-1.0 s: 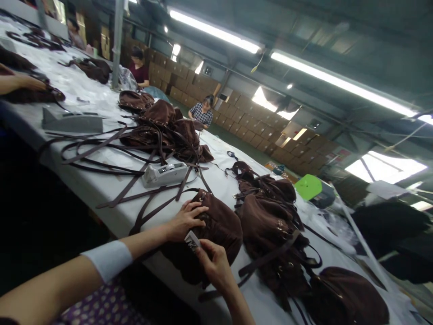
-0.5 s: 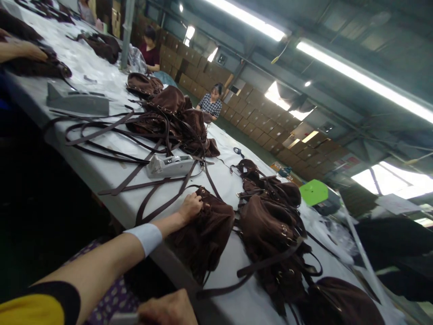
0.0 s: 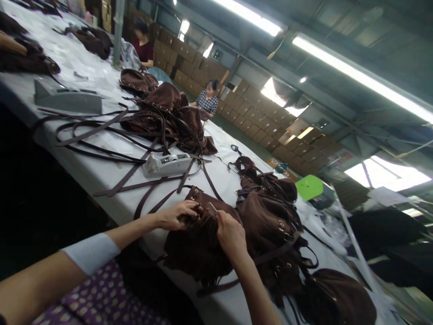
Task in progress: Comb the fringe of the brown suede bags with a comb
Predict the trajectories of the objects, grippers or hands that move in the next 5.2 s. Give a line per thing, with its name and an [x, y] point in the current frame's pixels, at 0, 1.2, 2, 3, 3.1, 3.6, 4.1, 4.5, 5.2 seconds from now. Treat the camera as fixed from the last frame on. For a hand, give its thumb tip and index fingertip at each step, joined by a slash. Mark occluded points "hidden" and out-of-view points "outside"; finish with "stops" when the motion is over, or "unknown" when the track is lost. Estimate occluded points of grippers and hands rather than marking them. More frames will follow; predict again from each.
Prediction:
small pale comb: [212, 209] [180, 233] outside [202, 226] [202, 229] [195, 253] [200, 249] [181, 299] [204, 220]
brown suede fringed bag: [202, 235] [192, 222] [186, 226] [188, 229] [188, 230] [186, 232] [185, 232] [185, 231] [189, 230]
left hand: [190, 227]/[200, 224] [191, 187]/[196, 179] [197, 218]/[192, 218] [189, 216]/[196, 211] [190, 218]/[197, 212] [191, 221]/[200, 213] [213, 230]/[204, 235] [211, 221]/[206, 224] [194, 227]/[204, 223]
right hand: [220, 216]/[215, 216] [190, 241]/[187, 244] [136, 322]/outside [215, 233]/[204, 221] [214, 237]/[203, 226] [200, 260]/[194, 250] [204, 258]/[200, 242] [193, 289]/[185, 270] [217, 229]/[207, 221]

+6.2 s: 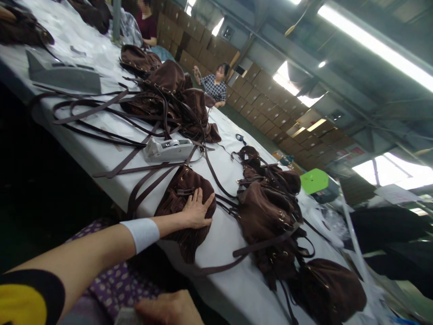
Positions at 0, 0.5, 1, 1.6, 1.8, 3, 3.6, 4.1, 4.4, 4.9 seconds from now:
small pale comb: [196, 225] [205, 203] [198, 209] [188, 233] [183, 240] [195, 205] [178, 244] [210, 190] [209, 200] [207, 200]
brown suede fringed bag: [187, 210] [187, 210] [186, 208] [186, 209] [185, 208] [186, 206] [187, 209] [191, 194] [185, 210] [188, 208]
left hand: [211, 223]/[213, 195] [197, 179]/[202, 180] [204, 192]/[207, 194] [206, 219]/[209, 193] [206, 219]/[210, 194] [201, 189]/[203, 194] [205, 210]/[203, 186] [204, 187]/[207, 177] [187, 183]/[189, 181] [198, 214]/[194, 205]

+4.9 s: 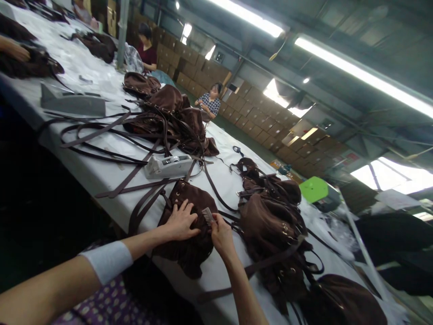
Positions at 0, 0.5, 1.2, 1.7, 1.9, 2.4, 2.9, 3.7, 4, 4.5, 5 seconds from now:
small pale comb: [208, 216] [194, 223] [177, 256] outside [196, 215] [205, 221] [204, 221] [179, 236] [167, 258] [184, 254] [178, 262]
left hand: [199, 232]/[194, 221] [193, 228]/[191, 227] [203, 234]/[199, 209] [191, 227]/[198, 208] [198, 226]/[202, 207] [177, 195]/[180, 193] [189, 230]/[186, 230] [193, 211]/[195, 203] [193, 218]/[195, 208] [194, 211]/[195, 209] [196, 216]/[182, 226]
right hand: [214, 221]/[208, 217] [203, 232]/[195, 220] [182, 262]/[178, 257] outside/[125, 322] [199, 223]/[194, 217] [209, 226]/[205, 225] [210, 227]/[204, 223] [189, 242]/[180, 235] [176, 260]/[168, 259] [186, 256]/[182, 245] [165, 287]/[162, 276]

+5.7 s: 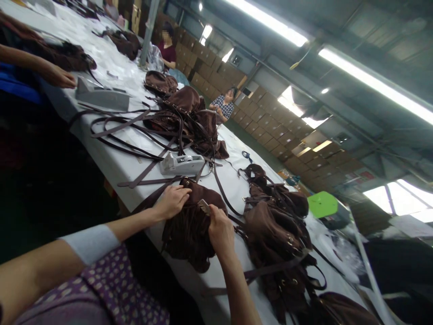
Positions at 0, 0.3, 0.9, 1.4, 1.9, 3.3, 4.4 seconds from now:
small pale comb: [204, 207] [188, 210] [179, 241] [186, 234] [177, 268] [149, 309] [182, 241]
brown suede fringed bag: [194, 223] [195, 221] [194, 222] [195, 226] [193, 235] [190, 237] [196, 219]
left hand: [188, 201]/[192, 198] [183, 196]/[188, 192] [185, 199]/[190, 195] [196, 214]/[184, 219] [193, 205]/[183, 210] [200, 218]/[200, 206] [195, 205]/[203, 204]
right hand: [212, 213]/[207, 205] [196, 216]/[189, 211] [183, 244]/[180, 238] [190, 237]/[186, 233] [179, 272]/[172, 271] [171, 303]/[160, 301] [191, 252]/[187, 239]

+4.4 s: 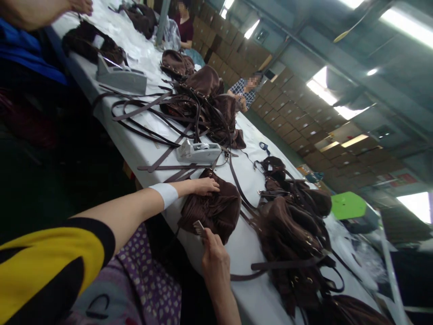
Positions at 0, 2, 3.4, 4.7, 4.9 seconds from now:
small pale comb: [199, 228] [176, 239] [219, 239] hidden [182, 255]
left hand: [212, 195]/[219, 195] [214, 207]/[214, 195] [223, 219]/[229, 208] [217, 247]/[226, 214] [214, 249]/[221, 217]
right hand: [208, 241]/[204, 227] [188, 243]/[181, 241] [232, 254]/[224, 240] unknown

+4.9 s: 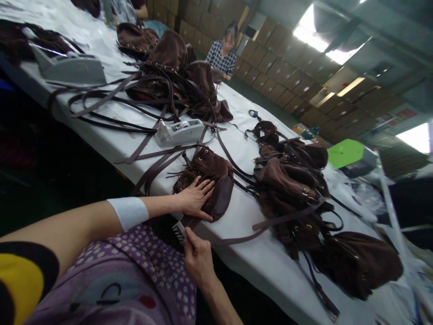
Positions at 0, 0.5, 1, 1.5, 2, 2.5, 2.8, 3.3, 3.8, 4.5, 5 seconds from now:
small pale comb: [179, 232] [165, 248] [210, 245] [224, 218] [215, 203] [195, 223] [174, 243] [179, 239] [186, 235] [214, 219] [197, 205]
brown suede fringed bag: [206, 184] [206, 186] [202, 181] [203, 183] [203, 183] [201, 187] [200, 187] [201, 188] [201, 189] [198, 181] [196, 183]
left hand: [212, 220]/[215, 190] [210, 217]/[216, 191] [207, 207]/[214, 184] [200, 221]/[193, 225] [205, 219]/[200, 232] [201, 210]/[199, 220] [217, 215]/[224, 191] [215, 214]/[223, 192] [214, 198]/[209, 212] [207, 216]/[197, 207] [200, 221]/[198, 224]
right hand: [186, 239]/[178, 233] [173, 259]/[165, 264] [214, 258]/[210, 244] [233, 235]/[228, 217] [229, 219]/[220, 201] [201, 229]/[198, 217] [180, 250]/[178, 235] [185, 249]/[184, 232] [186, 245]/[187, 252] [222, 234]/[220, 222] [210, 221]/[203, 202]

